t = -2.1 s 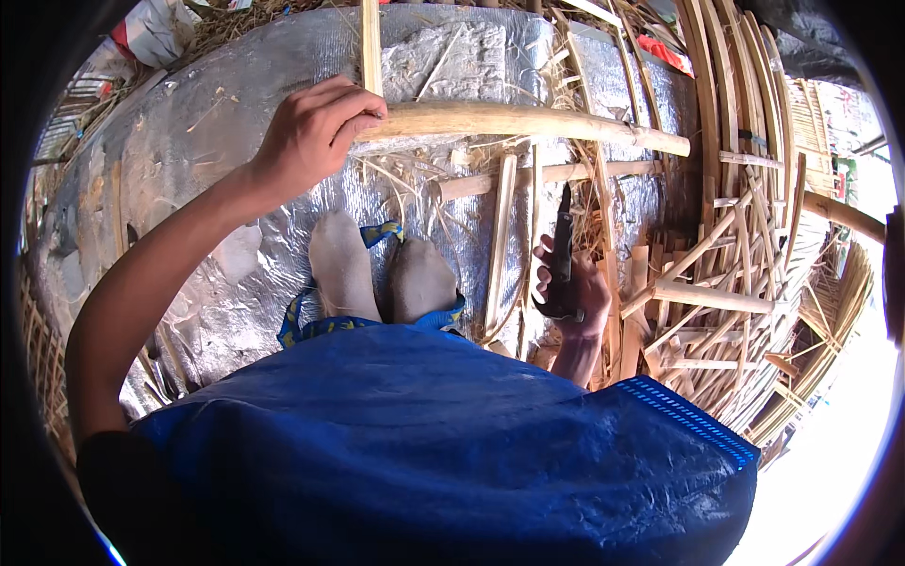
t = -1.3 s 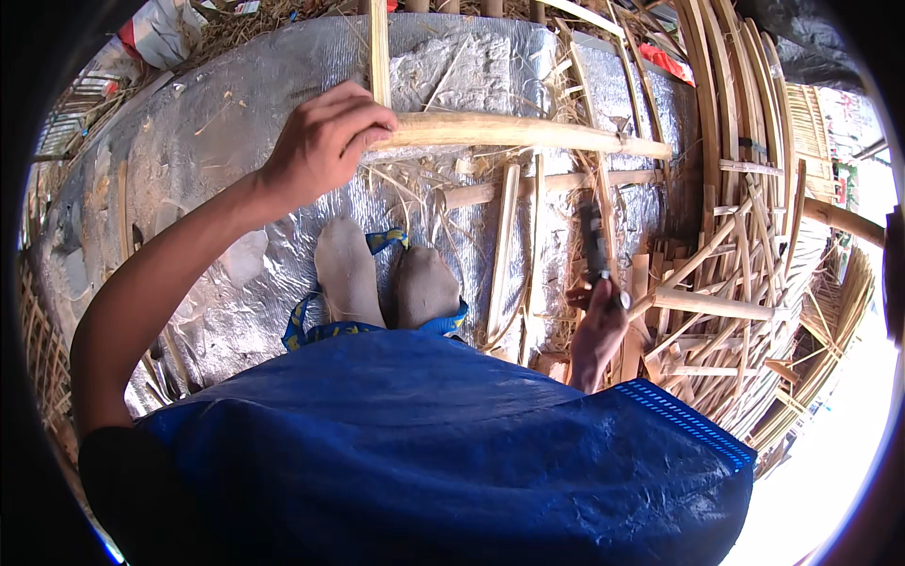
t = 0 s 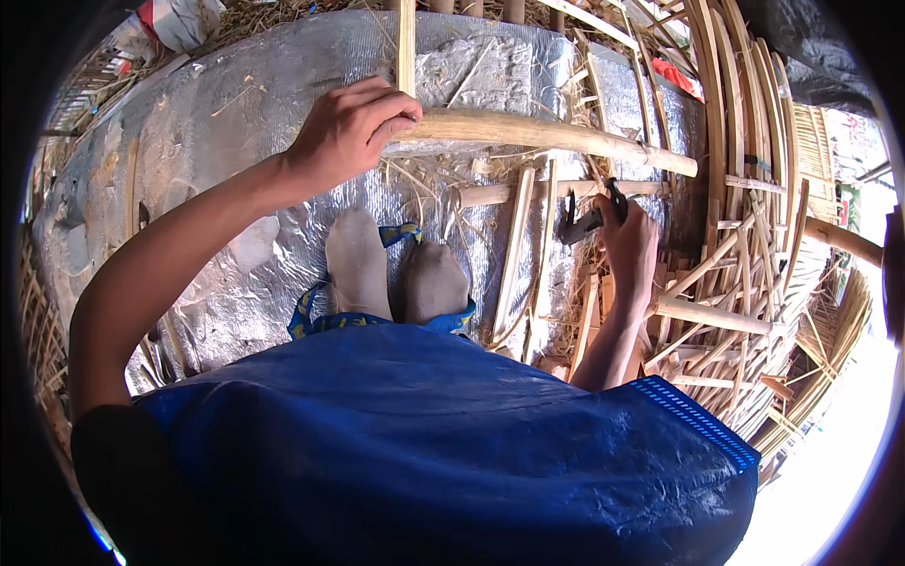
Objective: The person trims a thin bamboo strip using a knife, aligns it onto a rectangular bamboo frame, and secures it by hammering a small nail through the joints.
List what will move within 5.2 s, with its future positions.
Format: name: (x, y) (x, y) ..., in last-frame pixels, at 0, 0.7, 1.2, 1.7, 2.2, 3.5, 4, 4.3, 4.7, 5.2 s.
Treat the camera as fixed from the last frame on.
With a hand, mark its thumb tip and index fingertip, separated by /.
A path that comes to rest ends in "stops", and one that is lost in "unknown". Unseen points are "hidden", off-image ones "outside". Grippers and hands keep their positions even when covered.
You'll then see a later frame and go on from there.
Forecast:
black multi-tool hammer: (594, 219) (604, 222) (521, 208) (527, 185) (529, 85) (520, 112) (517, 118) (470, 49) (408, 11) (411, 12)
thick bamboo pole: (549, 133) (556, 136) (558, 136) (553, 123) (537, 106) (541, 135) (545, 137) (558, 137) stops
left hand: (406, 120)/(408, 112) (415, 119)/(416, 110) (411, 120)/(414, 114) (412, 114)/(414, 108) (413, 114)/(416, 108) (405, 112)/(410, 108) (403, 107)/(409, 103) (399, 114)/(405, 109) (390, 121)/(403, 115) (386, 126)/(403, 123)
right hand: (603, 198)/(614, 220) (639, 215)/(631, 204) (498, 220)/(525, 206) (512, 217)/(517, 218) (532, 101)/(552, 84) (522, 132)/(539, 120) (517, 134)/(534, 113) (474, 70)/(496, 58) (400, 35)/(427, 31) (402, 41)/(428, 41)

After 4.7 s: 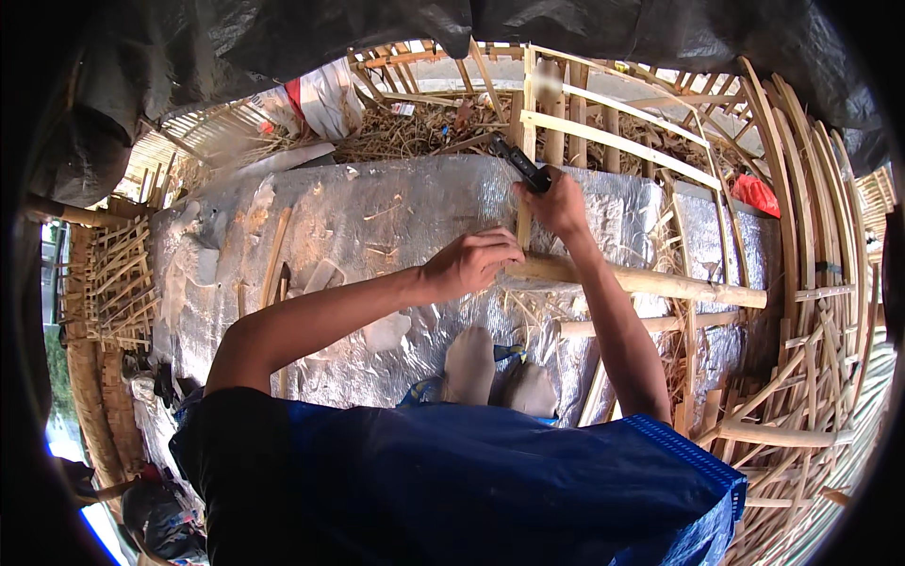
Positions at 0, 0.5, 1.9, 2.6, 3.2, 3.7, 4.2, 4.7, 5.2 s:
black multi-tool hammer: (522, 164) (524, 166) (562, 282) (565, 273) (562, 274) (550, 287) (597, 272) (562, 302) (590, 296)
left hand: (507, 262)/(517, 259) (504, 266)/(517, 265) (503, 267)/(511, 265) (515, 267)/(517, 262) (515, 269)/(516, 266) (501, 270)/(516, 268) (512, 271)/(519, 266) (522, 270)/(520, 265) (525, 270)/(519, 265)
right hand: (516, 186)/(537, 181) (518, 191)/(538, 191) (565, 298)/(573, 269) (561, 295)/(577, 266) (561, 296)/(574, 267) (579, 293)/(571, 262) (573, 304)/(591, 299) (555, 334)/(571, 341) (559, 333)/(575, 333)

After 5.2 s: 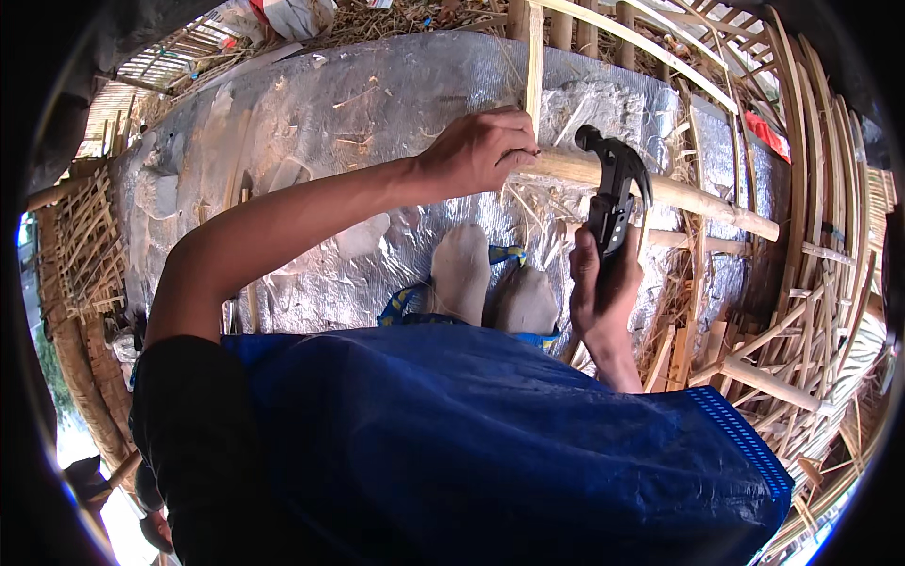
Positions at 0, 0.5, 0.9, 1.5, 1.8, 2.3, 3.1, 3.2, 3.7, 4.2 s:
black multi-tool hammer: (612, 195) (568, 201) (571, 204) (611, 192) (613, 198) (573, 201) (620, 186) (646, 189) (568, 198) (586, 196)
right hand: (575, 236)/(591, 238) (565, 240)/(579, 237) (559, 241)/(577, 245) (575, 234)/(590, 233) (576, 239)/(591, 241) (561, 238)/(577, 243) (598, 232)/(598, 246) (604, 235)/(607, 240) (564, 239)/(585, 240) (563, 241)/(581, 249)

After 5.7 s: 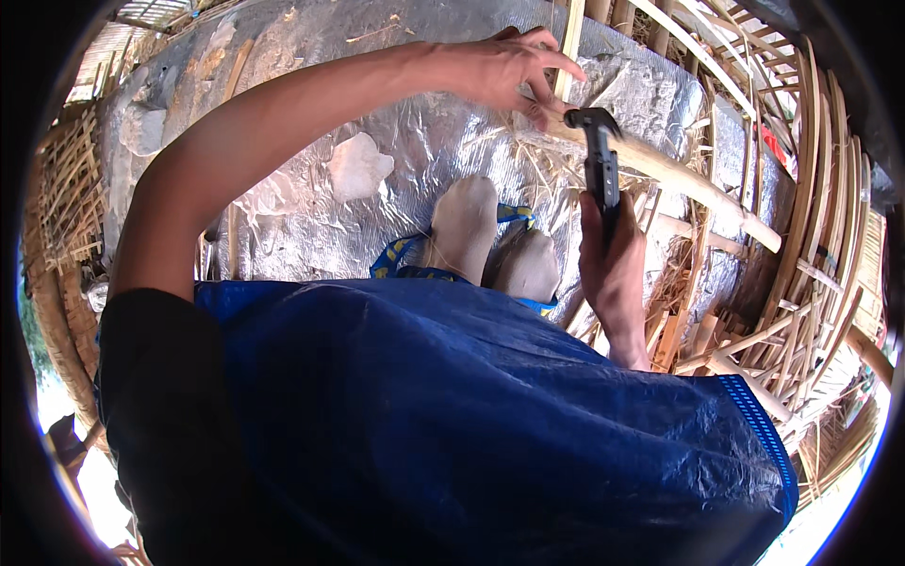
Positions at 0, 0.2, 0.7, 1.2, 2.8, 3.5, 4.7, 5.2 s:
black multi-tool hammer: (602, 167) (707, 186) (700, 169) (607, 85) (619, 165) (601, 166) (648, 170) (664, 180)
left hand: (541, 129)/(564, 114) (540, 128)/(563, 113) (540, 132)/(561, 113) (536, 127)/(545, 112) stops
right hand: (615, 197)/(610, 197) (660, 213)/(640, 203) (664, 206)/(649, 205) (558, 109)/(580, 132) (633, 200)/(617, 207) (611, 202)/(592, 208) (667, 201)/(620, 205) (660, 199)/(618, 211)

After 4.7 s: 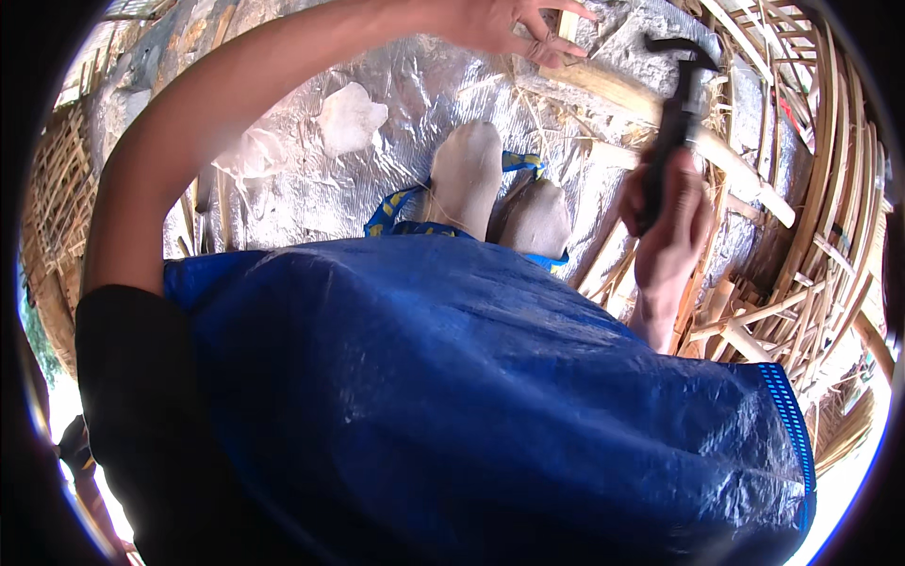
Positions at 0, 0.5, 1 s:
black multi-tool hammer: (674, 120) (691, 133) (650, 114)
right hand: (696, 156)/(643, 157) (687, 153)/(639, 164) (667, 157)/(632, 173)

